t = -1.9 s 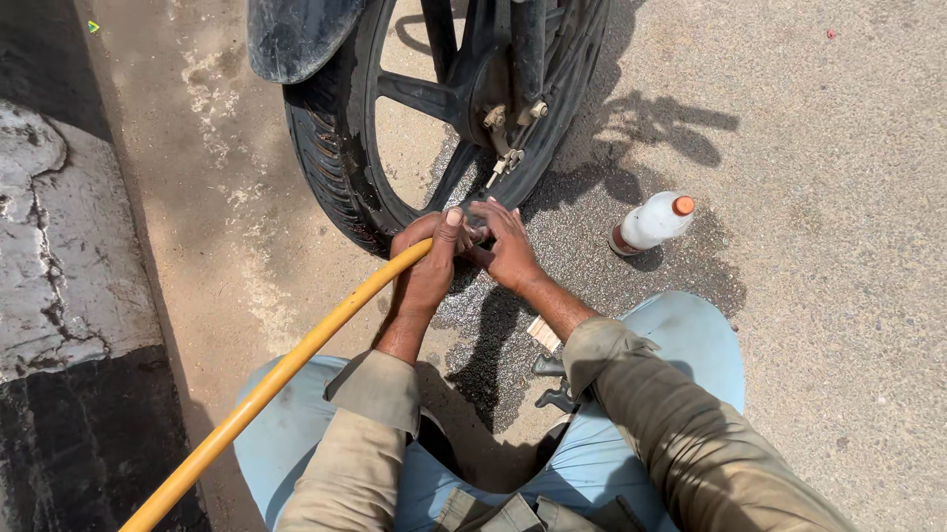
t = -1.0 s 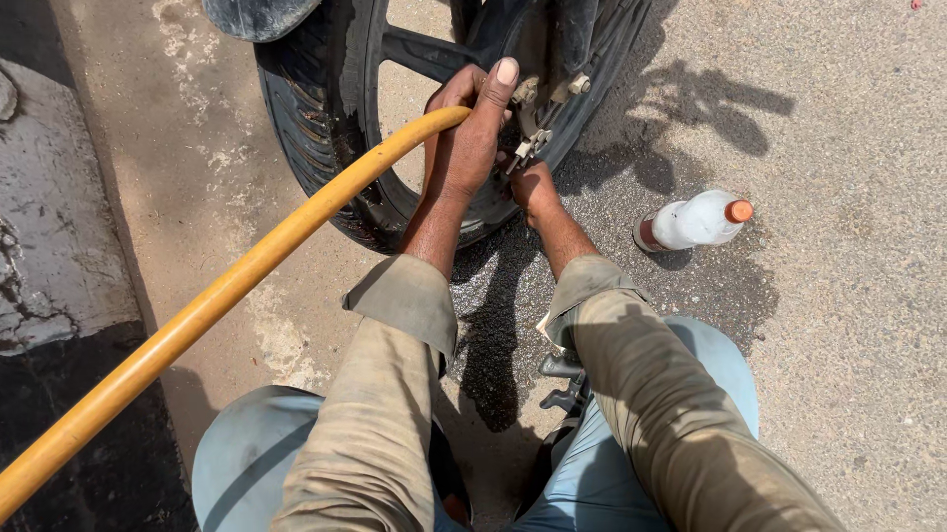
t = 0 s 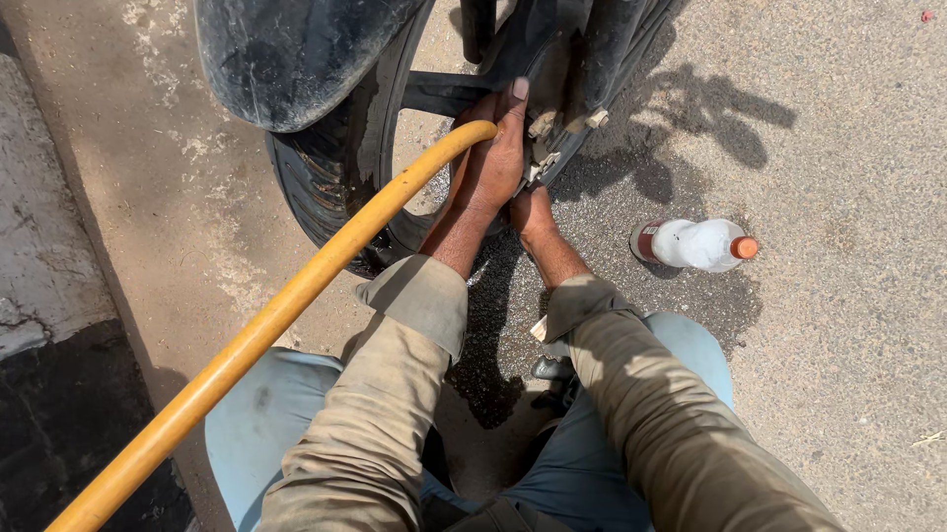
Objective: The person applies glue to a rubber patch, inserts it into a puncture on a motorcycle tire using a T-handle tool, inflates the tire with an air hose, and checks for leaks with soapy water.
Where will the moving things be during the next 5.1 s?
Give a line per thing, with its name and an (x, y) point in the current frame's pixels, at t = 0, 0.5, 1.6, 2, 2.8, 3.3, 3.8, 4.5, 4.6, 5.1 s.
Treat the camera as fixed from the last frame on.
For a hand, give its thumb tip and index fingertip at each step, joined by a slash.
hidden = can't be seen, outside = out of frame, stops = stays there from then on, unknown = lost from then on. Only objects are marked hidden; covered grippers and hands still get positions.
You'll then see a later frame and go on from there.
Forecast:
yellow air hose with metal chuck: (311, 281) (313, 280) (303, 281) (300, 281) (277, 237) (258, 403) (228, 392) (270, 386) (257, 368) (266, 348)
round dial tire pressure gauge: hidden hidden hidden hidden hidden (459, 457) (469, 411) (430, 172) (444, 156) (455, 152)
left hand: (523, 94)/(521, 101) (510, 97)/(505, 92) (511, 98)/(506, 93) (502, 93)/(497, 94) (487, 114)/(488, 115) (380, 237)/(393, 270) (342, 227)/(381, 262) (385, 237)/(397, 274) (382, 231)/(397, 270) (387, 219)/(400, 258)
right hand: (506, 181)/(501, 175) (499, 178)/(494, 172) (504, 183)/(497, 180) (503, 185)/(496, 180) (522, 201)/(522, 186) (600, 303)/(614, 308) (616, 334)/(635, 343) (504, 163)/(504, 154) (507, 161)/(506, 154) (508, 171)/(507, 164)

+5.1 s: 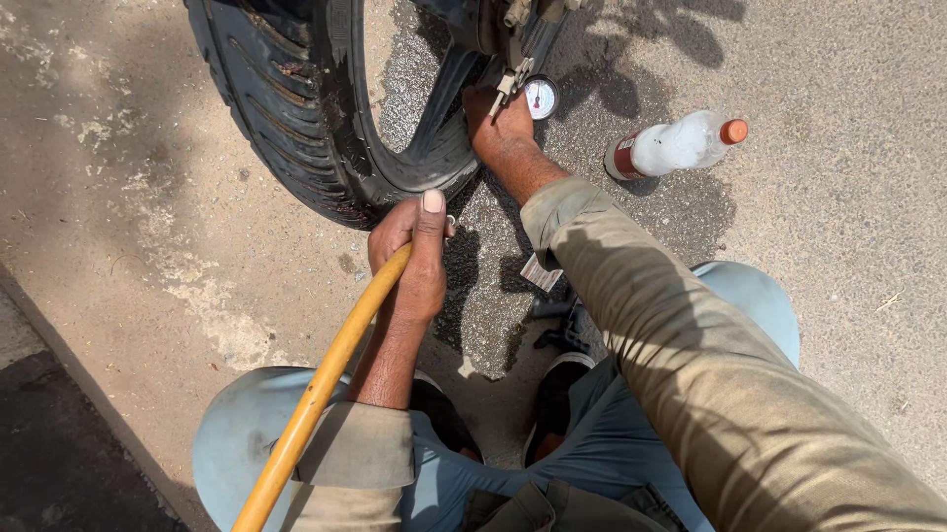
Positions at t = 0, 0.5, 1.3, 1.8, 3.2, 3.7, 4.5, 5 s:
yellow air hose with metal chuck: (329, 369) (317, 373) (317, 373) (315, 374) (73, 357) (160, 441) stops
round dial tire pressure gauge: (536, 99) (580, 246) (548, 226) (510, 208) (583, 250) (579, 326) (637, 358) (743, 309)
pair of black T-handle tools: (561, 321) (561, 321) (561, 321) (561, 321) (561, 321) (560, 317) (573, 300) (545, 305)
left hand: (431, 192)/(443, 233) (436, 191)/(442, 233) (437, 192)/(441, 236) (433, 194)/(440, 237) (16, 427)/(71, 386) (510, 270)/(494, 254) (562, 270)/(556, 280) (568, 253)/(561, 263)
right hand: (484, 113)/(480, 106) (541, 204)/(532, 183) (521, 191)/(505, 171) (491, 175)/(483, 147) (561, 234)/(576, 223) (567, 305)/(575, 315) (605, 261)/(622, 273) (549, 222)/(584, 237)

